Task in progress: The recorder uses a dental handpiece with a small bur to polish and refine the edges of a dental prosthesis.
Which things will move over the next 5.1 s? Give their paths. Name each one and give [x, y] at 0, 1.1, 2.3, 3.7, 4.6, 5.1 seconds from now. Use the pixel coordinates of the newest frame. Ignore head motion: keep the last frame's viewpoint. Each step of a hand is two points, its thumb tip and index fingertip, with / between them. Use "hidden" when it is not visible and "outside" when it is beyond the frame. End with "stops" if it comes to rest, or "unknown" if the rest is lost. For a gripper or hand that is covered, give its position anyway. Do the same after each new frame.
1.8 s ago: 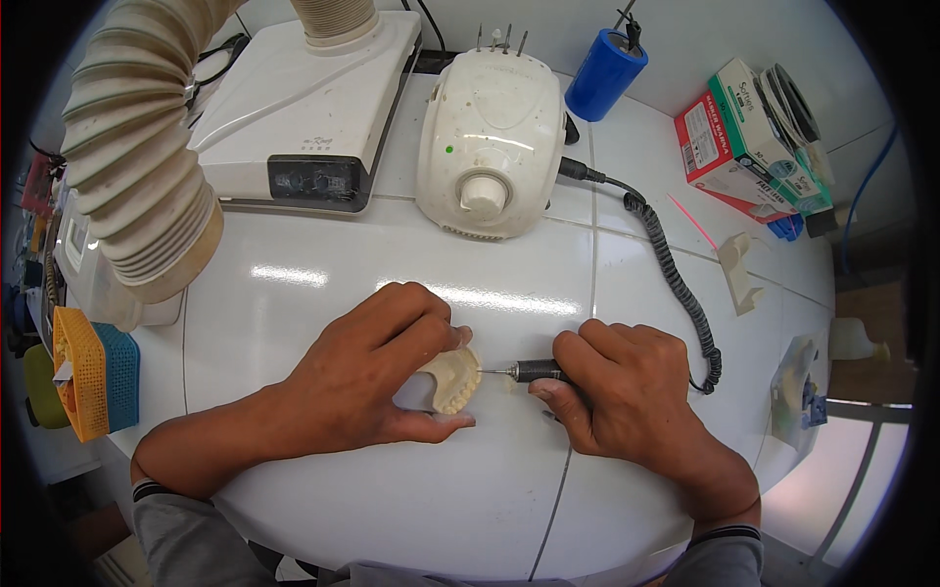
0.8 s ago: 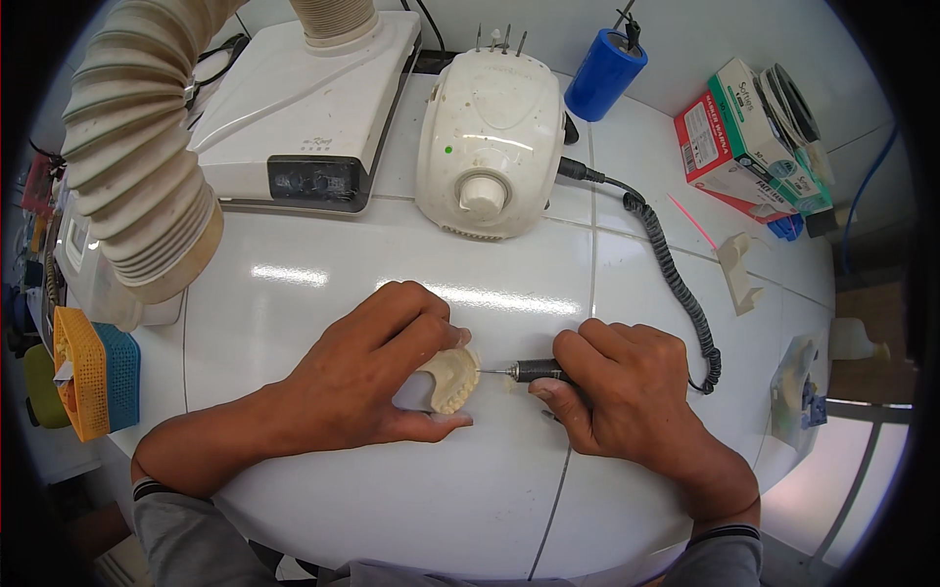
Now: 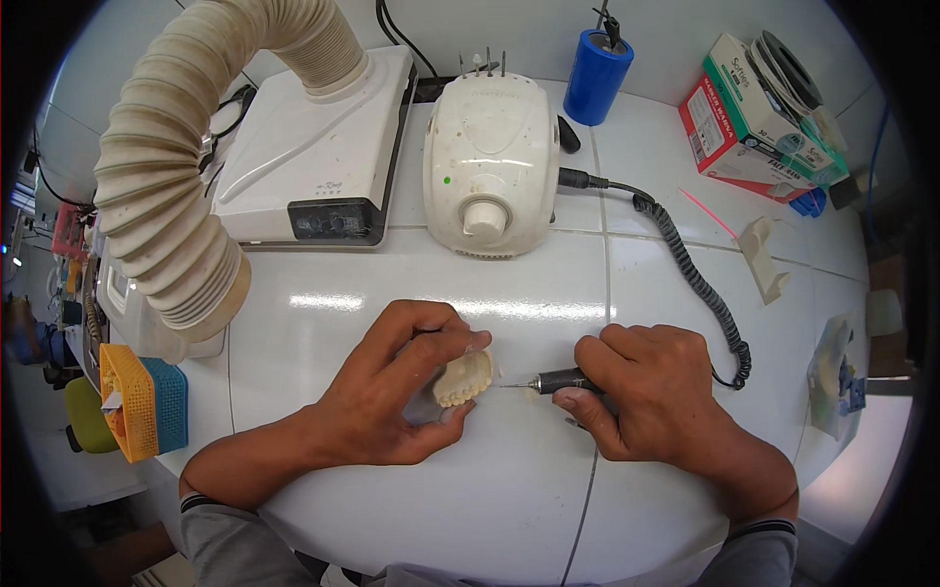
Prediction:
cream dental arch model: [464, 379] [460, 390] [467, 376] [475, 391] stops
left hand: [456, 407]/[477, 346] [442, 404]/[499, 359] [471, 414]/[488, 341] [478, 429]/[504, 361] stops

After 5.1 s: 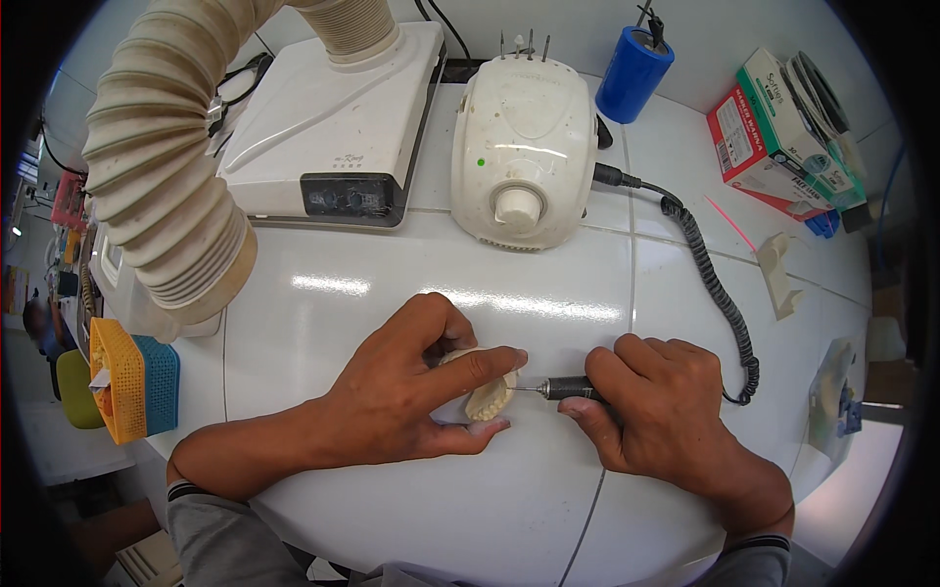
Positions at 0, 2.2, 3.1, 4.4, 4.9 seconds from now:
left hand: [489, 428]/[520, 365] [483, 424]/[509, 363] [487, 420]/[508, 360] [500, 445]/[520, 358] [486, 432]/[518, 347]

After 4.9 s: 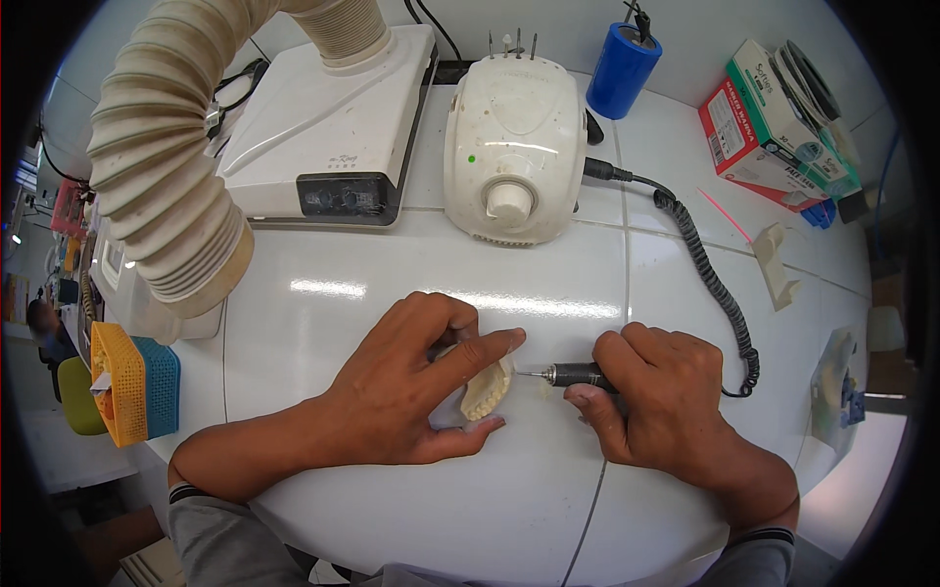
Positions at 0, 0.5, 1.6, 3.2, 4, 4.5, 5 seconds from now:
cream dental arch model: [485, 384] [482, 366] [478, 370] [479, 383] [488, 396] [509, 397] [512, 397]
left hand: [486, 429]/[516, 342] [477, 402]/[505, 326] [486, 401]/[492, 319] [493, 423]/[491, 339] [510, 442]/[477, 362] [527, 426]/[491, 359] [525, 428]/[493, 364]

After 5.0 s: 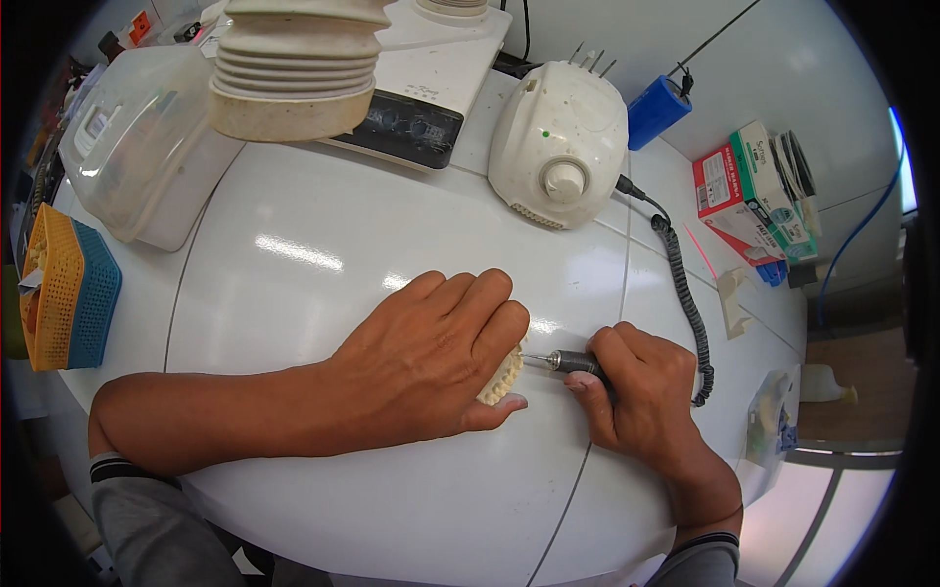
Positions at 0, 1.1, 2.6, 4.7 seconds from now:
left hand: [506, 410]/[489, 338] [498, 410]/[495, 329] [488, 403]/[498, 328] [488, 406]/[497, 334]

